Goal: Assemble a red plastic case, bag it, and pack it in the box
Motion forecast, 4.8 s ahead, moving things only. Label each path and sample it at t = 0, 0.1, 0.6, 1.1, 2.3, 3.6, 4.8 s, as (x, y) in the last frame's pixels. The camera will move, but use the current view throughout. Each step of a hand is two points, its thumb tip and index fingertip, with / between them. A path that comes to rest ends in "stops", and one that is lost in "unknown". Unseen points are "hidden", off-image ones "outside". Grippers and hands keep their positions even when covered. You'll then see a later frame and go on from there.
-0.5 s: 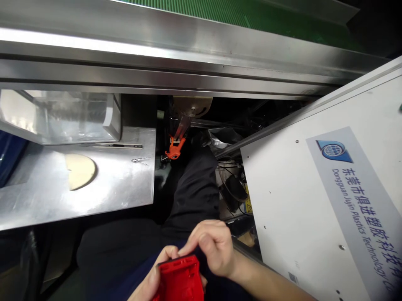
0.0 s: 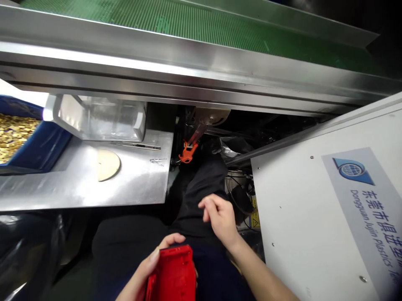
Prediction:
red plastic case with black trim: (173, 274) (169, 275) (153, 291) (166, 274) (169, 282) (168, 284) (161, 268)
small metal nail clipper: (158, 161) (158, 161) (159, 172) (166, 245) (173, 244) (171, 245) (162, 263)
left hand: (160, 244)/(185, 244) (151, 241)/(177, 239) outside/(157, 244) (160, 274)/(166, 229) (163, 274)/(166, 233) (159, 277)/(165, 234) (166, 300)/(165, 230)
right hand: (206, 202)/(198, 212) (191, 187)/(186, 189) (162, 175)/(160, 171) (170, 258)/(160, 245) (180, 256)/(171, 243) (178, 255)/(170, 243) (165, 279)/(159, 263)

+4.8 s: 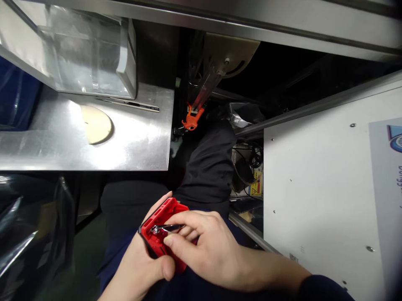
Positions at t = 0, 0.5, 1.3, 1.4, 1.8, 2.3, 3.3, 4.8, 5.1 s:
red plastic case with black trim: (163, 232) (162, 230) (161, 228) (161, 227) (164, 243) (170, 261) (158, 254) (135, 249) (124, 234)
small metal nail clipper: (163, 229) (162, 230) (160, 228) (161, 228) (167, 226) (162, 226) (164, 146) (139, 145) (139, 145)
left hand: (169, 265)/(167, 196) (177, 265)/(166, 195) (177, 256)/(164, 194) (178, 256)/(165, 193) (157, 252)/(164, 197) (164, 255)/(175, 204) (126, 268)/(169, 206) (99, 242)/(141, 201) (69, 222)/(128, 195)
right hand: (167, 242)/(160, 228) (161, 239)/(158, 230) (163, 236)/(160, 231) (163, 236)/(160, 229) (177, 235)/(173, 221) (174, 232)/(166, 228) (161, 154)/(165, 143) (164, 184)/(168, 194) (156, 223)/(155, 213)

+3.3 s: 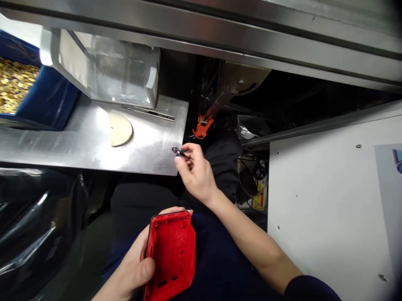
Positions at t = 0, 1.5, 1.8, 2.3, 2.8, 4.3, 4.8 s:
red plastic case with black trim: (170, 253) (149, 247) (138, 232) (139, 235) (152, 228) (160, 209) (169, 207)
small metal nail clipper: (180, 152) (156, 150) stops
left hand: (146, 261)/(179, 209) (123, 235)/(154, 202) (94, 215)/(143, 196) (104, 215)/(142, 201) (123, 216)/(160, 202) (146, 200)/(158, 192) (155, 205)/(160, 186)
right hand: (176, 160)/(180, 150) (178, 188)/(180, 198) (173, 223)/(171, 214) (148, 286)/(150, 254) (147, 274)/(152, 247) (170, 229)/(169, 227) (172, 220)/(170, 218)

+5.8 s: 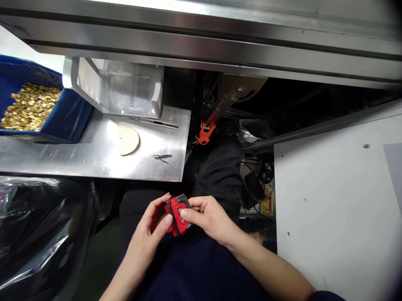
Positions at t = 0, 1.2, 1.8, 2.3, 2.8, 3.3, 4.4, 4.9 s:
red plastic case with black trim: (178, 215) (176, 220) (180, 211) (181, 214) (148, 228) (141, 239) (156, 255) (159, 255)
beige half-round sponge: (128, 140) (128, 140) (128, 140) (128, 140) (128, 140) (122, 140) (163, 258) (161, 258)
left hand: (170, 212)/(170, 196) (167, 204)/(173, 197) (176, 208)/(174, 193) (150, 199)/(170, 191) (118, 207)/(150, 195) (115, 221)/(141, 207) (155, 221)/(168, 218) (160, 222)/(170, 221)
right hand: (179, 214)/(174, 217) (176, 220)/(176, 224) (180, 198)/(174, 206) (186, 198)/(181, 203) (170, 188)/(169, 193) (116, 143)/(138, 132) (175, 265)/(178, 252) (171, 262)/(177, 252)

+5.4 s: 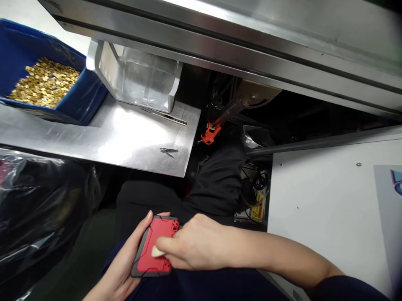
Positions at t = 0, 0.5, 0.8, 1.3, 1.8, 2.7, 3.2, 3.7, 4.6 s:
red plastic case with black trim: (155, 246) (154, 246) (153, 245) (155, 244) (153, 244) (153, 240) (149, 241) (110, 231) (99, 239)
beige half-round sponge: (158, 251) (158, 250) (157, 246) (160, 250) (167, 240) (154, 240) (148, 173) (125, 140) (125, 140)
orange air blow gun: (211, 133) (211, 133) (211, 133) (211, 133) (211, 133) (211, 133) (211, 133) (208, 133) (139, 230)
left hand: (159, 216)/(168, 215) (158, 216)/(168, 216) (159, 216)/(168, 217) (159, 216)/(168, 219) (158, 216)/(166, 222) (152, 213)/(163, 226) (142, 219)/(155, 214) (94, 216)/(115, 203) (91, 228)/(97, 213)
right hand: (165, 255)/(171, 244) (164, 255)/(171, 245) (166, 257)/(170, 245) (166, 254)/(169, 244) (165, 246)/(171, 239) (163, 255)/(170, 244) (136, 174)/(141, 165) (214, 134)/(210, 128) (144, 240)/(157, 224)

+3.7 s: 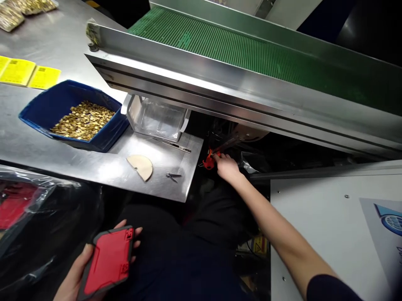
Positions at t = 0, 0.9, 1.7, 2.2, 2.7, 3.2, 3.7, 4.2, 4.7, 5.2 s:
red plastic case with black trim: (109, 261) (95, 270) (100, 264) (128, 230) (152, 201) (172, 176) (169, 185) stops
orange air blow gun: (211, 160) (138, 261) (136, 243) (163, 252) (207, 161) (209, 157) stops
small clear plastic bag: hidden hidden hidden hidden hidden hidden hidden hidden (132, 119) (152, 163)
left hand: (101, 241)/(119, 228) (93, 255)/(99, 238) (105, 284)/(95, 240) unknown
right hand: (217, 162)/(213, 156) (144, 273)/(157, 254) (138, 259)/(154, 243) (174, 248)/(176, 236) (210, 160)/(208, 155) (217, 160)/(213, 150) (185, 164)/(179, 162) (137, 123)/(144, 121) (140, 118)/(140, 123) (173, 154)/(168, 157)

